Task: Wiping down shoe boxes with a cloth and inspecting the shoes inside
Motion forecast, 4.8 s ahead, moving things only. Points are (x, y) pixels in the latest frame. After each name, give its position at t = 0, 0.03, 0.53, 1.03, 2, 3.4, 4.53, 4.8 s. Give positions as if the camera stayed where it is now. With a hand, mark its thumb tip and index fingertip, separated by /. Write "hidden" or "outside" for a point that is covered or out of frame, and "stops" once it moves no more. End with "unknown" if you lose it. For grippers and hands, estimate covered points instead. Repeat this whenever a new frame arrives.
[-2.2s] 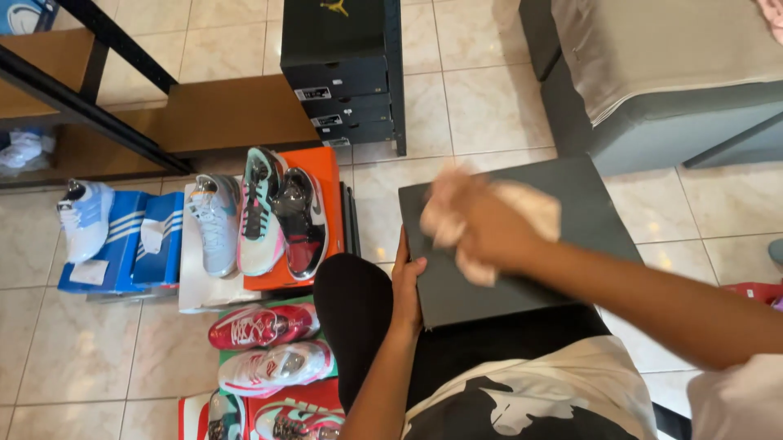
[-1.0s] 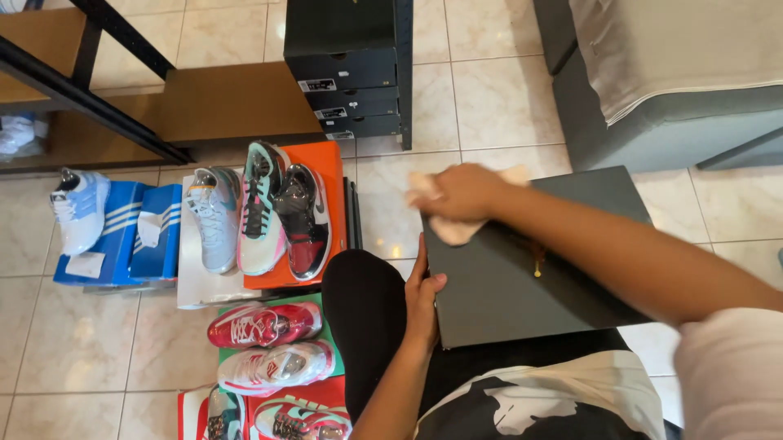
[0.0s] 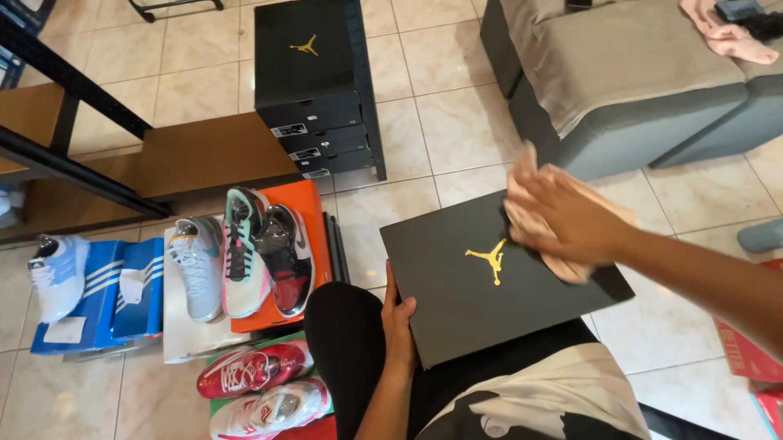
black Jordan shoe box: (499, 271) (500, 270) (489, 272) (490, 277) (420, 310) (306, 307) (318, 306) (322, 301)
peach wiping cloth: (544, 220) (536, 206) (559, 232) (417, 238) (474, 230) (362, 251) (383, 188) (420, 244)
left hand: (414, 305)/(394, 265) (415, 303)/(395, 263) (407, 306)/(388, 262) (406, 318)/(383, 272) (337, 384)/(316, 342) (352, 353)/(329, 312) (344, 296)/(318, 253) (345, 288)/(306, 246)
right hand: (517, 244)/(507, 189) (507, 230)/(501, 183) (531, 249)/(530, 194) (396, 245)/(411, 231) (458, 235)/(447, 231) (369, 270)/(361, 263) (383, 184)/(383, 183) (413, 256)/(400, 261)

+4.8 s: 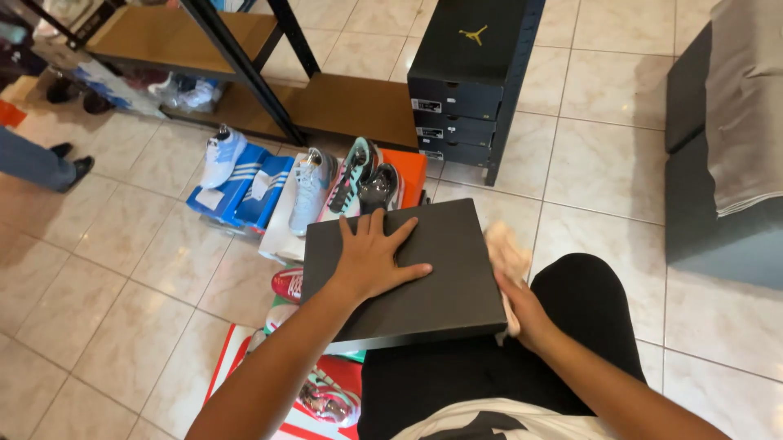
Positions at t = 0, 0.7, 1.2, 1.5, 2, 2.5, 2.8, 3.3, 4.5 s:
black Jordan shoe box: (404, 271) (390, 297) (398, 298) (398, 290) (403, 305) (364, 327) (360, 327) (343, 326) (358, 308)
peach wiping cloth: (508, 266) (512, 307) (474, 294) (475, 264) (485, 313) (284, 355) (279, 236) (266, 258) outside
left hand: (428, 270)/(410, 221) (406, 258)/(389, 222) (380, 265)/(350, 230) (375, 263)/(342, 241) (367, 280)/(354, 254) (301, 416)/(248, 391) (292, 416)/(227, 409) outside/(229, 417) outside
right hand: (496, 274)/(482, 274) (517, 290)/(505, 293) (461, 313)/(450, 316) (456, 286)/(467, 276) (501, 328)/(496, 324) (299, 438)/(270, 407) (283, 293)/(294, 285) (278, 322)/(274, 302) (374, 429)/outside

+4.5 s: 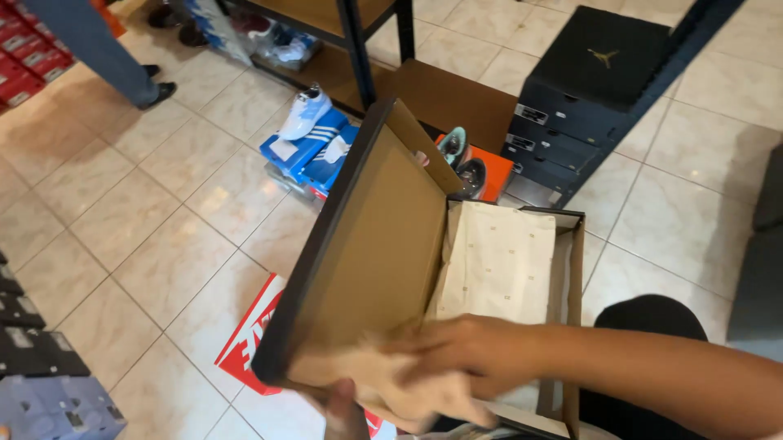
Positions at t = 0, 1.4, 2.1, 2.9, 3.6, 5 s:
black Jordan shoe box: (434, 269) (482, 289) (470, 292) (475, 283) (504, 322) (591, 57)
peach wiping cloth: (391, 381) (638, 318) (566, 333) (612, 341) (623, 394) (613, 155)
white patterned tissue paper: (495, 275) (495, 275) (488, 296) (495, 293) hidden hidden
left hand: (351, 384)/(309, 356) (431, 399)/(396, 351) (406, 397)/(398, 386) (422, 401)/(386, 354) outside/(574, 418) (507, 107)/(504, 106)
right hand: (457, 372)/(416, 370) (619, 289)/(613, 277) (502, 289)/(518, 296) (557, 304)/(546, 294) (618, 315)/(572, 324) (632, 129)/(643, 101)

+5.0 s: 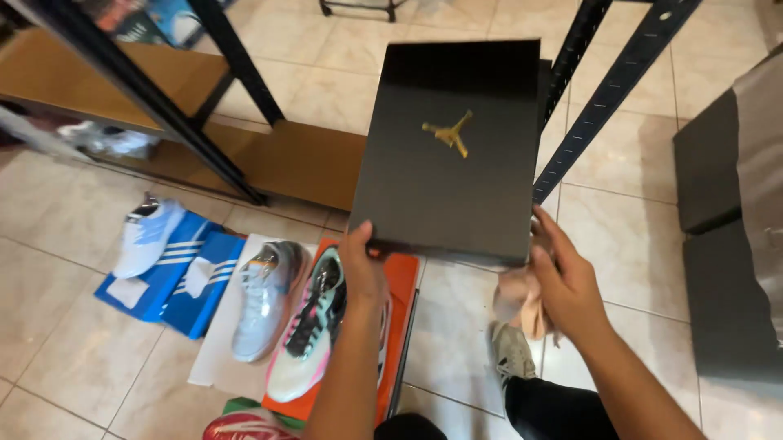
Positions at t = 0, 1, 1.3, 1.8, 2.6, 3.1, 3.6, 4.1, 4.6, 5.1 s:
black Jordan shoe box: (450, 149) (482, 107) (481, 105) (482, 106) (481, 108) (481, 115) (479, 124) (479, 155) stops
peach wiping cloth: (522, 299) (507, 245) (500, 229) (505, 225) (496, 228) (498, 230) (498, 237) (508, 237) (537, 239) (467, 269)
red, black and white sneaker: (342, 340) (342, 340) (342, 340) (342, 340) (342, 340) (342, 340) (342, 340) (342, 340) (342, 340) (365, 344)
left hand: (370, 226)/(370, 217) (416, 161)/(406, 145) (420, 164)/(404, 149) (428, 169)/(406, 150) (429, 168)/(406, 149) (427, 168)/(404, 148) (434, 181)/(404, 158) (423, 188)/(372, 164) (342, 324)/(334, 306) (362, 398)/(336, 366)
right hand: (534, 255)/(535, 210) (505, 228)/(539, 196) (493, 224)/(533, 185) (497, 228)/(535, 184) (487, 230)/(532, 192) (491, 235)/(538, 194) (493, 236)/(528, 192) (505, 238)/(548, 196) (559, 243)/(565, 219) (479, 261)/(498, 235)

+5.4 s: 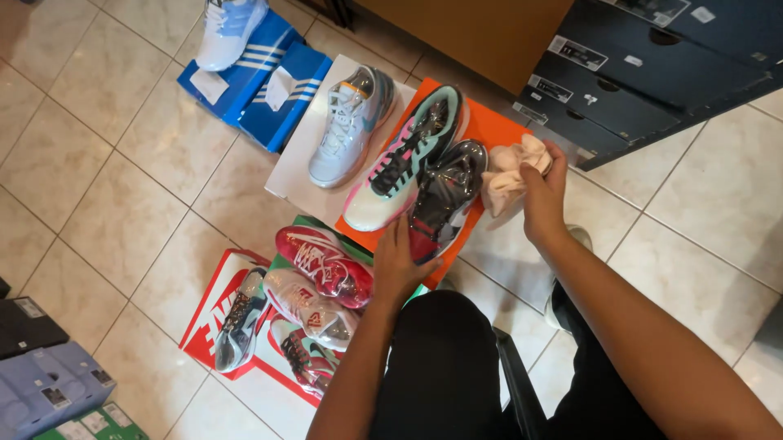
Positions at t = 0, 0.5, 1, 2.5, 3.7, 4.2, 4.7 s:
peach wiping cloth: (514, 171) (531, 194) (663, 385) (535, 320) (614, 187) (607, 286) (565, 251)
red, black and white sneaker: (445, 202) (465, 201) (530, 295) (519, 225) (562, 294) (518, 251) (532, 282)
left hand: (442, 262)/(406, 215) (459, 278)/(424, 212) (469, 237)/(496, 223) (491, 259)/(483, 217) (523, 296)/(523, 239) (487, 252)/(485, 209) (503, 261)/(503, 220)
right hand: (525, 166)/(546, 141) (533, 185)/(572, 168) (603, 405)/(680, 358) (494, 362)/(506, 340) (625, 213)/(613, 195) (529, 325)/(594, 267) (562, 297)/(565, 252)

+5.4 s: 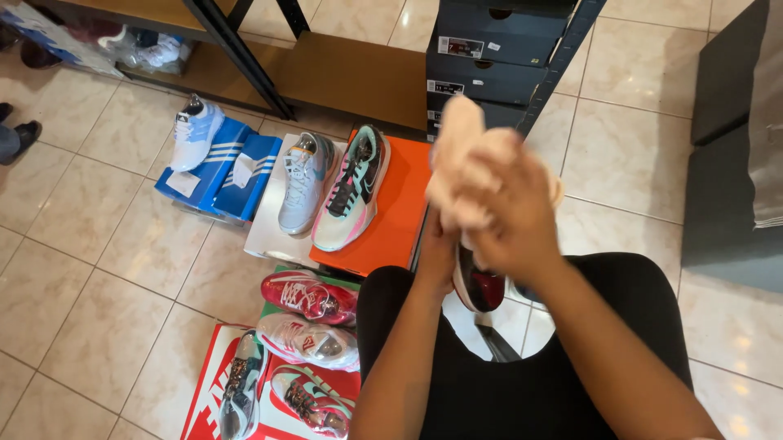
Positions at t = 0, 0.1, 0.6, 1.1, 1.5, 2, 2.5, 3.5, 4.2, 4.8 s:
peach wiping cloth: (471, 169) (457, 202) (477, 211) (458, 202) (532, 230) (495, 169) (514, 207) (485, 258) (465, 250) (453, 252)
red, black and white sneaker: (480, 244) (478, 197) (435, 194) (418, 180) (489, 226) (459, 229) (463, 220) (448, 220) (464, 195) (447, 213)
left hand: (455, 214)/(446, 188) (454, 214)/(446, 187) (413, 203)/(408, 183) (406, 212)/(389, 193) (450, 212)/(454, 189) (478, 240)/(433, 192) (441, 215)/(420, 191) (434, 231)/(412, 196) (425, 211)/(464, 247) (435, 220)/(477, 216)
right hand: (475, 209)/(460, 184) (452, 247)/(437, 225) (468, 248)/(486, 203) (449, 262)/(442, 230) (526, 202)/(526, 178) (485, 211)/(506, 175) (521, 199)/(501, 188) (493, 199)/(469, 198) (433, 282)/(441, 271) (442, 306)/(429, 287)

